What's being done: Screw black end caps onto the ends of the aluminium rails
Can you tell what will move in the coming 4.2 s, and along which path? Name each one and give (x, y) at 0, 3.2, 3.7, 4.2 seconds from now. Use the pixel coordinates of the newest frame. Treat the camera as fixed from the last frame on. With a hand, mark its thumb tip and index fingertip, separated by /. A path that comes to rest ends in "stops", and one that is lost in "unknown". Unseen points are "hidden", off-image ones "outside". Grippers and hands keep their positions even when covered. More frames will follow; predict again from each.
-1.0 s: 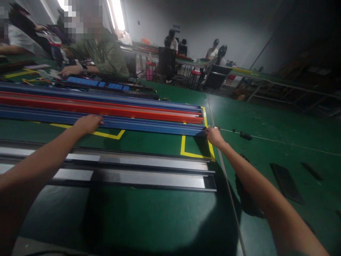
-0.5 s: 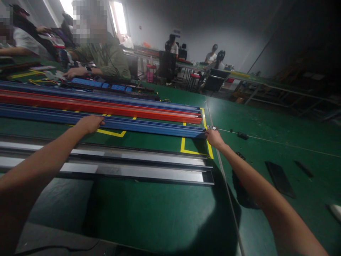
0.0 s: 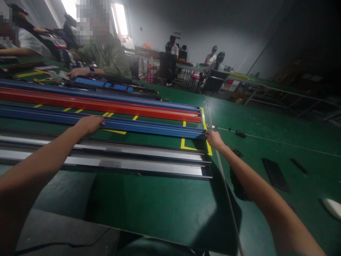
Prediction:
blue aluminium rail: (107, 124) (107, 136) (111, 137) (116, 140)
right hand: (203, 137)/(205, 136) (210, 152)/(202, 150) (210, 152)/(202, 150) (214, 128)/(211, 126)

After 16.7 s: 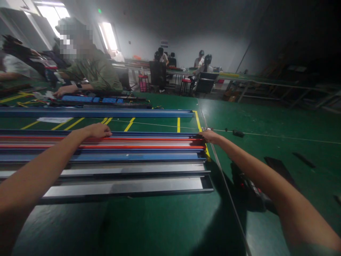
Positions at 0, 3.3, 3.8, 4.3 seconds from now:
blue aluminium rail: (112, 135) (87, 141) stops
blue aluminium rail: (104, 113) (113, 124) (113, 126) (113, 128)
left hand: (113, 133)/(107, 135) (134, 129)/(132, 129) (138, 126)/(134, 130) (137, 127)/(132, 131)
right hand: (196, 133)/(198, 136) (194, 128)/(197, 127) (193, 130)/(196, 129) unknown

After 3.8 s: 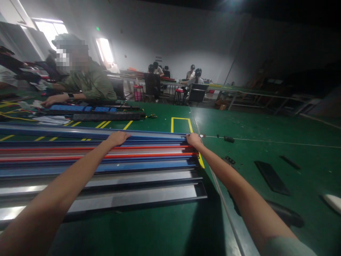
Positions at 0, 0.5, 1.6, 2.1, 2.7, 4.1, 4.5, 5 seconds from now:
blue aluminium rail: (104, 134) (104, 137) (115, 136) (67, 150) stops
black and silver aluminium rail: (112, 202) (112, 202) (112, 202) (112, 202) (112, 202) (45, 240) (45, 241) (43, 248)
left hand: (130, 135)/(126, 138) (130, 135)/(124, 139) (128, 135)/(122, 140) (119, 148)/(121, 144) (118, 198)/(113, 196) (10, 224)/(5, 225) (2, 227)/outside outside

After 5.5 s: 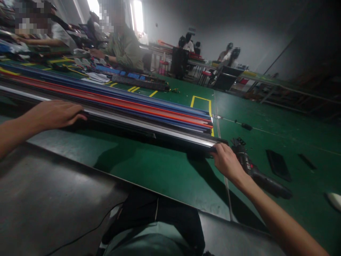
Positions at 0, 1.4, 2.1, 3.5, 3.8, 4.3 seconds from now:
black and silver aluminium rail: (120, 124) (135, 102) (139, 98) (147, 92) stops
right hand: (214, 152)/(211, 152) (215, 129)/(214, 130) (214, 123)/(213, 123) (212, 113)/(211, 113) (211, 111)/(210, 111) (208, 108)/(208, 108)

